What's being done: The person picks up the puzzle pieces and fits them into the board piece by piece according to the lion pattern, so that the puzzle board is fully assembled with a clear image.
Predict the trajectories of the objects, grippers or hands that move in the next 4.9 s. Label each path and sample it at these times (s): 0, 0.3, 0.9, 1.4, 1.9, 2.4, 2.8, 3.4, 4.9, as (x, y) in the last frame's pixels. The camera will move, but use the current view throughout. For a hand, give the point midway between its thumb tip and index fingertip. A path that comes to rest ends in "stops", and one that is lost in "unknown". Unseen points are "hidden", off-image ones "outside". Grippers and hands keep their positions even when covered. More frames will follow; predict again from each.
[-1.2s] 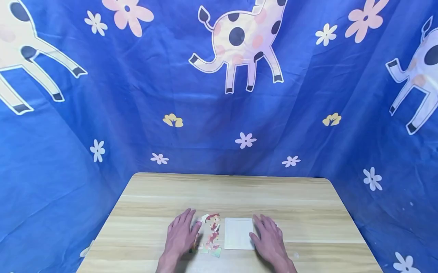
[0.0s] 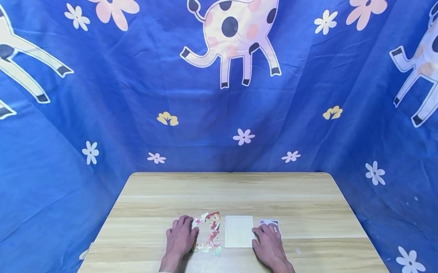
puzzle corner piece with pink spot: (198, 222) (198, 222) (198, 222) (197, 222) (202, 220) (207, 221) (215, 222) (223, 224) (230, 222)
left hand: (184, 223) (184, 223) (184, 224) (185, 220) (190, 219) (198, 220) (206, 221) (212, 224) (219, 222)

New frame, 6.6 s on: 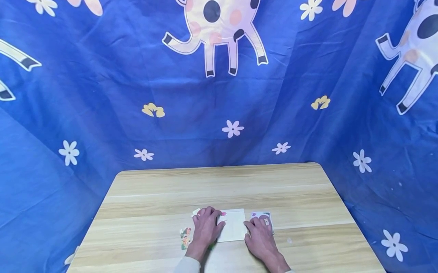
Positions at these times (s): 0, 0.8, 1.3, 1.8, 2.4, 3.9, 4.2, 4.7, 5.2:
pale puzzle piece with brown mane patch: (196, 212) (196, 212) (196, 212) (196, 212) (196, 210) (205, 208) (210, 211) (221, 212) (229, 214)
left hand: (212, 219) (211, 219) (206, 215) (187, 210) (184, 212) (191, 210) (197, 212) (206, 212) (214, 213)

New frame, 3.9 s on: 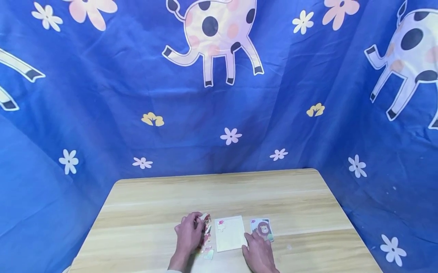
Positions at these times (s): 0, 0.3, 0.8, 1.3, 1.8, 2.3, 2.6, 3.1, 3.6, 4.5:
pale puzzle piece with brown mane patch: (205, 217) (211, 220) (221, 220) (229, 222) stops
left hand: (191, 219) (197, 221) (206, 221) (214, 222) stops

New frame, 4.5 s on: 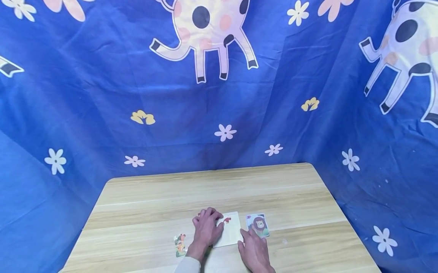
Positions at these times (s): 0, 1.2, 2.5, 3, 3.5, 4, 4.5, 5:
puzzle piece with orange lion face: hidden (205, 218) (202, 216) (202, 215) (201, 213) (203, 213) (209, 212) (216, 214)
left hand: (212, 221) (195, 218) (189, 217) (188, 216) (189, 214) (191, 213) (199, 214) (204, 215)

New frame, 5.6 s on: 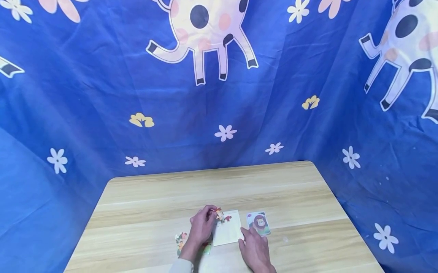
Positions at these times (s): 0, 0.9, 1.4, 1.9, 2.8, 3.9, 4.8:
puzzle piece with orange lion face: (219, 213) (225, 217) (231, 218) (234, 218) stops
left hand: (205, 212) (211, 216) (218, 217) (221, 216) stops

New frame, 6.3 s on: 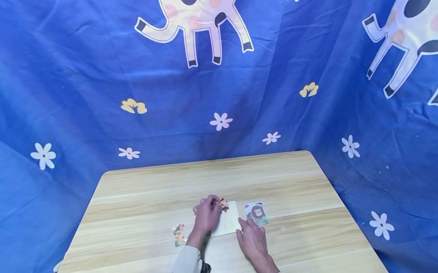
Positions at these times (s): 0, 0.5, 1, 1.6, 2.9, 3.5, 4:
puzzle piece with orange lion face: (223, 203) (217, 200) (221, 202) (206, 202) (192, 208) hidden hidden
left hand: (209, 203) (203, 199) (208, 200) (192, 201) (178, 207) (189, 214) (188, 216)

